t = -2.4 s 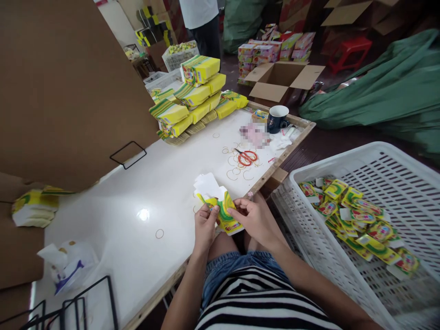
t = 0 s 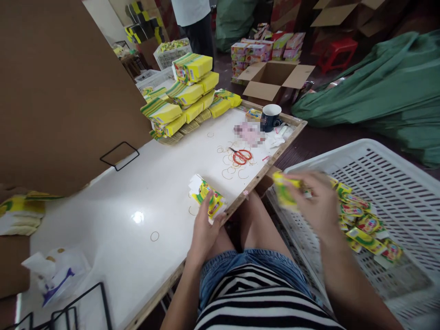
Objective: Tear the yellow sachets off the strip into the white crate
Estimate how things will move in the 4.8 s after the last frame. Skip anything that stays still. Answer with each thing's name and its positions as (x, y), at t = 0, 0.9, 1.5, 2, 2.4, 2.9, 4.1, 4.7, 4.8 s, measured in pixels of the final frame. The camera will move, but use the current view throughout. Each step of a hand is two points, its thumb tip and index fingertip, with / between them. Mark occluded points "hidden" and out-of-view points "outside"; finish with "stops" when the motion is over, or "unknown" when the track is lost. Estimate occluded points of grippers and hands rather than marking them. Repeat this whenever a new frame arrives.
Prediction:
yellow-green paper carton: (208, 196) (205, 195) (205, 197) (221, 218) (221, 214) (224, 214) (237, 229) (236, 225) (242, 224)
left hand: (225, 215)/(216, 194) (219, 217)/(220, 207) (222, 215)/(230, 209) (211, 219)/(219, 205) (214, 212)/(216, 201) (219, 216)/(202, 195) (230, 224)/(226, 203) (232, 222)/(226, 200) (235, 218)/(228, 197)
right hand: (280, 185)/(278, 181) (219, 198)/(216, 196) (222, 196)/(220, 194) (226, 204)/(226, 203) (225, 209)/(224, 205) (229, 212)/(225, 192) (241, 205)/(231, 204) (233, 204)/(228, 200) (246, 200)/(239, 198)

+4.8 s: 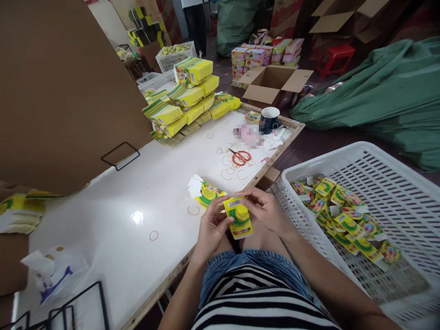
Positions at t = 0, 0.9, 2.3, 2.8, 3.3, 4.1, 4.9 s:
yellow-green paper carton: (206, 192) (220, 201) (234, 222) (231, 213) (234, 216) hidden hidden
yellow-green paper carton: hidden hidden (204, 192) (204, 192) (204, 192) (216, 190) (224, 208)
left hand: (233, 216)/(227, 196) (210, 207)/(208, 195) (229, 222)/(218, 197) (229, 216)/(228, 197) (231, 213)/(225, 196) (226, 219)/(230, 209) (217, 204)/(216, 199)

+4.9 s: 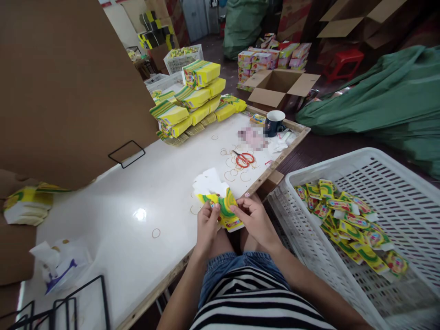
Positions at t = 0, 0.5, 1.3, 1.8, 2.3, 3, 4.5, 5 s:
yellow-green paper carton: (227, 208) (231, 222) (230, 217) (273, 199) hidden hidden hidden hidden
yellow-green paper carton: hidden (205, 195) (205, 195) (205, 195) (217, 197) (221, 219) (231, 220) (231, 221)
left hand: (220, 204)/(219, 200) (227, 221)/(221, 205) (230, 218)/(226, 201) (231, 217)/(222, 197) (228, 219)/(232, 212) (220, 211)/(225, 205) (229, 220)/(223, 207) (228, 219)/(220, 205)
right hand: (230, 207)/(230, 208) (234, 208)/(230, 203) (233, 211)/(231, 200) (274, 194)/(273, 188) (227, 199)/(227, 201) (229, 216)/(229, 211) (240, 205)/(237, 197) (231, 211)/(228, 200)

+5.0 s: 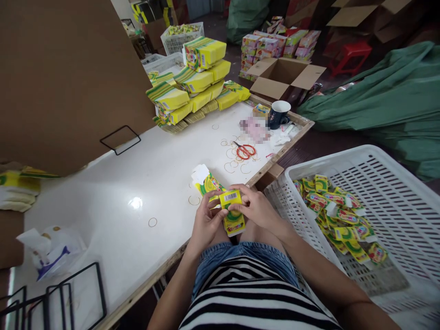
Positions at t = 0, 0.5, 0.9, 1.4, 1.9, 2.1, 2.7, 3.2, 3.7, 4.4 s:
yellow-green paper carton: (232, 212) (326, 166) (369, 220) hidden hidden hidden hidden hidden hidden hidden
yellow-green paper carton: (208, 184) (208, 184) (214, 190) (222, 214) (223, 205) (225, 212) (228, 217) (229, 215) (236, 213) hidden
yellow-green paper carton: hidden hidden hidden hidden hidden (205, 185) (205, 185) (205, 185) (205, 185) (234, 192)
left hand: (229, 209)/(221, 195) (222, 209)/(214, 189) (217, 212)/(223, 206) (217, 213)/(228, 203) (223, 206)/(210, 192) (225, 213)/(215, 194) (227, 215)/(226, 199) (228, 214)/(226, 196) (232, 212)/(228, 194) (229, 220)/(233, 209)
right hand: (231, 201)/(228, 191) (298, 175)/(302, 167) (235, 194)/(234, 198) (232, 208)/(232, 203) (231, 205)/(233, 202) (234, 208)/(230, 191) (239, 198)/(232, 197) (233, 208)/(229, 195) (252, 196)/(249, 197) (241, 196)/(242, 190)

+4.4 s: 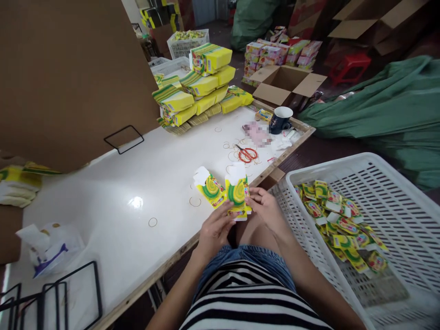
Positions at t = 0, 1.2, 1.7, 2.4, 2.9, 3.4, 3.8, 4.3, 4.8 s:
yellow-green paper carton: (237, 193) (238, 224) (235, 214) (233, 215) (300, 179) hidden hidden hidden hidden
yellow-green paper carton: (210, 188) (210, 188) (210, 188) (210, 188) (210, 188) (231, 191) (226, 215) (227, 205) (233, 226)
left hand: (230, 222)/(235, 211) (233, 220)/(228, 203) (232, 214)/(228, 200) (231, 214)/(226, 198) (227, 210)/(221, 192) (227, 219)/(233, 210) (220, 218)/(231, 203) (225, 207)/(218, 197) (230, 223)/(224, 199)
right hand: (242, 198)/(244, 193) (241, 205)/(236, 208) (243, 204)/(233, 198) (237, 207)/(233, 198) (285, 188)/(285, 185) (236, 196)/(235, 196) (232, 211)/(233, 208) (232, 208)/(236, 211) (240, 207)/(236, 211)

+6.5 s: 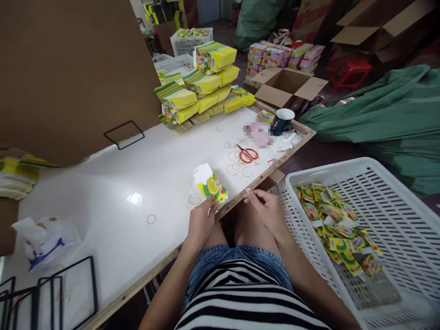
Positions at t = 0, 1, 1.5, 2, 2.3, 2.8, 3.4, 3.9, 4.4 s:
yellow-green paper carton: (212, 186) (226, 201) (231, 220) (233, 224) (231, 215) (230, 214) (310, 183) (346, 261) (346, 261)
yellow-green paper carton: hidden hidden (209, 185) (209, 185) (209, 185) (209, 185) (209, 185) (232, 192) (230, 211)
left hand: (217, 206)/(221, 203) (225, 203)/(216, 193) (228, 225)/(224, 198) (231, 223)/(221, 195) (230, 216)/(227, 200) (229, 215)/(226, 197) (225, 208)/(217, 191) (227, 218)/(233, 212) (226, 214)/(231, 203)
right hand: (247, 191)/(243, 196) (231, 205)/(233, 203) (238, 209)/(229, 208) (238, 205)/(235, 211) (241, 197)/(235, 192) (234, 208)/(227, 195) (296, 183)/(295, 178) (238, 195)/(238, 193) (232, 209)/(232, 203)

